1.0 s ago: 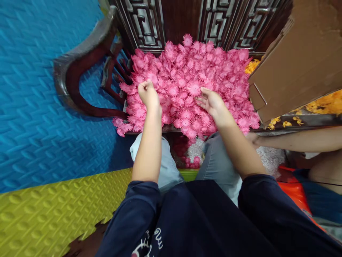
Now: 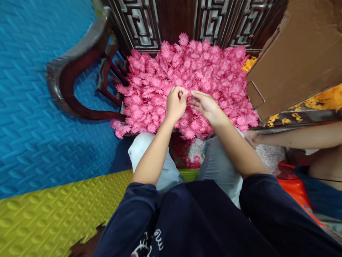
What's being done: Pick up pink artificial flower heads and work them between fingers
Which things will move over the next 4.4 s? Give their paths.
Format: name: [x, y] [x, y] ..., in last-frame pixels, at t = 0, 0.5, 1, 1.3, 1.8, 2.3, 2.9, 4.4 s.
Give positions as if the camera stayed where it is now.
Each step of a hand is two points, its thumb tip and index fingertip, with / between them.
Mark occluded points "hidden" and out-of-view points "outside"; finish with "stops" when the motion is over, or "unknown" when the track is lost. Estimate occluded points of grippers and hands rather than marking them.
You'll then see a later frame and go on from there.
pink artificial flower head: [189, 94] [190, 86] [191, 89] [191, 91] [189, 92] [190, 90] stops
left hand: [186, 92]/[186, 96] [158, 74]/[164, 85] [189, 88]/[186, 88] [191, 93]/[192, 93] [184, 88]/[185, 91] [166, 85]/[164, 81] [188, 91]/[188, 94] [167, 78]/[162, 83]
right hand: [191, 92]/[190, 91] [197, 86]/[194, 86] [194, 89]/[193, 90] [191, 90]/[190, 91] [192, 91]/[191, 88] [196, 91]/[196, 89] [192, 91]/[191, 89] [200, 91]/[200, 89]

